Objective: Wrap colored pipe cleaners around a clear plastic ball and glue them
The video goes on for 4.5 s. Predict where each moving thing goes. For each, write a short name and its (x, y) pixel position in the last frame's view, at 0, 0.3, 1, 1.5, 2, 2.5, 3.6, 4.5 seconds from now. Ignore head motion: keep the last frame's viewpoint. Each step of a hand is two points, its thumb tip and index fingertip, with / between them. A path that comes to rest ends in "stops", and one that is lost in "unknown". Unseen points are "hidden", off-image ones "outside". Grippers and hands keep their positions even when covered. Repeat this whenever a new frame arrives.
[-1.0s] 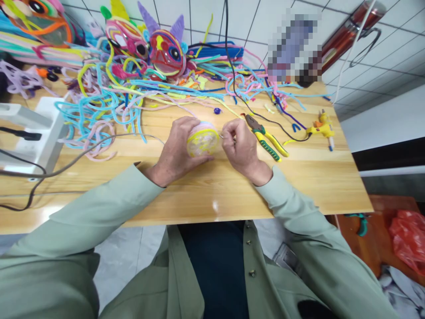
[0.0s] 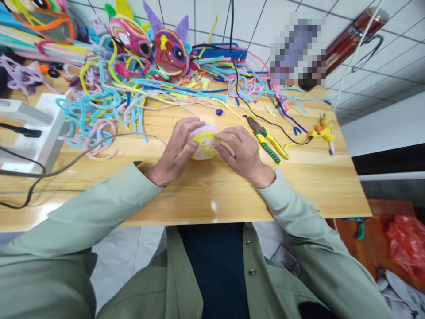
small black thread snips: (228, 139) (228, 139) (234, 141) (233, 135) (214, 147) (214, 146) (214, 146) (223, 144)
left hand: (197, 144)/(205, 125) (201, 145)/(203, 126) (212, 154)/(202, 126) (214, 159)/(203, 125) stops
right hand: (218, 144)/(213, 137) (230, 141)/(230, 139) (232, 143)/(235, 142) (231, 131)/(235, 138) (211, 149)/(216, 155) (212, 147)/(217, 155) (213, 148)/(217, 156) (222, 141)/(225, 153)

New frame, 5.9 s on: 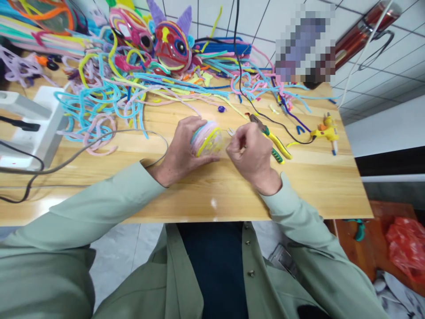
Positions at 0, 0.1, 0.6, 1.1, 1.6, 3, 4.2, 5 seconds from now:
left hand: (217, 164)/(207, 121) (217, 164)/(207, 121) (219, 161)/(208, 122) (220, 161)/(213, 127) (219, 165)/(210, 124) (206, 152)/(213, 126) stops
right hand: (232, 137)/(231, 139) (258, 123)/(255, 124) (222, 140)/(222, 144) (215, 146)/(216, 152) (282, 108)/(278, 122) (218, 154)/(218, 139) (216, 152)/(217, 138) (213, 152)/(219, 135)

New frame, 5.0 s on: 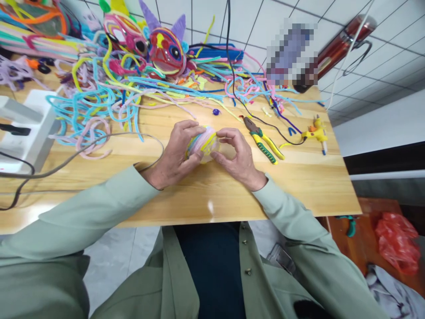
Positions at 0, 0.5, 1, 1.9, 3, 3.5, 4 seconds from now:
left hand: (202, 153)/(207, 131) (201, 153)/(214, 136) (199, 153)/(214, 137) (203, 153)/(214, 140) (201, 143)/(211, 131) (204, 148)/(211, 134) (205, 147)/(210, 135)
right hand: (208, 154)/(214, 137) (211, 153)/(211, 137) (210, 152)/(210, 136) (210, 152)/(208, 135) (195, 158)/(206, 129) (198, 163)/(206, 131) (200, 163)/(205, 130)

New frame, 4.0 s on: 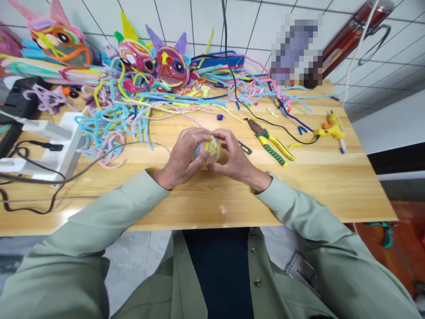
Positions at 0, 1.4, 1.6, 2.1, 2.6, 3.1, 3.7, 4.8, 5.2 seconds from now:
left hand: (208, 153)/(212, 141) (208, 161)/(212, 148) (207, 158)/(210, 147) (206, 157)/(210, 146) (206, 152)/(207, 150) (205, 153)/(207, 150) (203, 151)/(207, 148) (201, 156)/(208, 141) (201, 153)/(207, 137)
right hand: (205, 168)/(208, 136) (206, 174)/(211, 139) (205, 173)/(209, 138) (203, 172)/(208, 138) (204, 174)/(209, 142) (203, 174)/(209, 142) (201, 173)/(209, 142) (201, 174)/(206, 144) (205, 171)/(202, 147)

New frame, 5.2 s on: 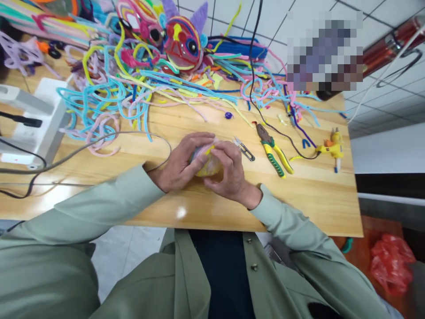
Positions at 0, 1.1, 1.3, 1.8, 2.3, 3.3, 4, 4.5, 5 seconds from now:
left hand: (207, 159)/(215, 142) (206, 157)/(209, 135) (205, 156)/(210, 139) (203, 155)/(209, 140) (203, 151)/(209, 141) (206, 151)/(207, 137) (206, 151)/(208, 140) (206, 149)/(207, 139) (212, 172)/(219, 137)
right hand: (205, 173)/(210, 153) (201, 176)/(213, 148) (204, 175)/(208, 152) (207, 171)/(205, 154) (207, 171)/(208, 147) (206, 171)/(215, 146) (207, 168)/(202, 148) (206, 167)/(204, 146) (208, 166)/(214, 133)

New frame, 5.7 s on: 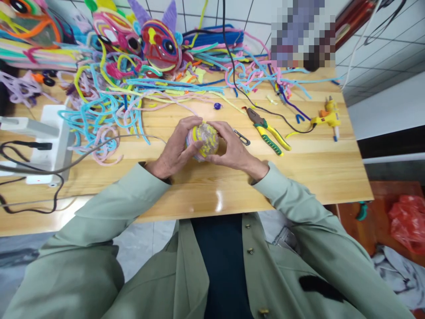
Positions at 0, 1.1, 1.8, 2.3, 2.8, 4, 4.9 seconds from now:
clear plastic ball wrapped in pipe cleaners: (203, 142) (195, 140) (192, 138) (192, 138) stops
left hand: (202, 144)/(202, 123) (188, 157)/(183, 121) (193, 158)/(182, 117) (195, 162)/(182, 118) (197, 158)/(184, 119) (198, 160)/(185, 120) (189, 163)/(183, 118)
right hand: (203, 160)/(203, 124) (193, 159)/(198, 115) (206, 152)/(194, 121) (206, 147)/(196, 123) (207, 144)/(196, 124) (209, 142)/(198, 126) (202, 149)/(190, 122)

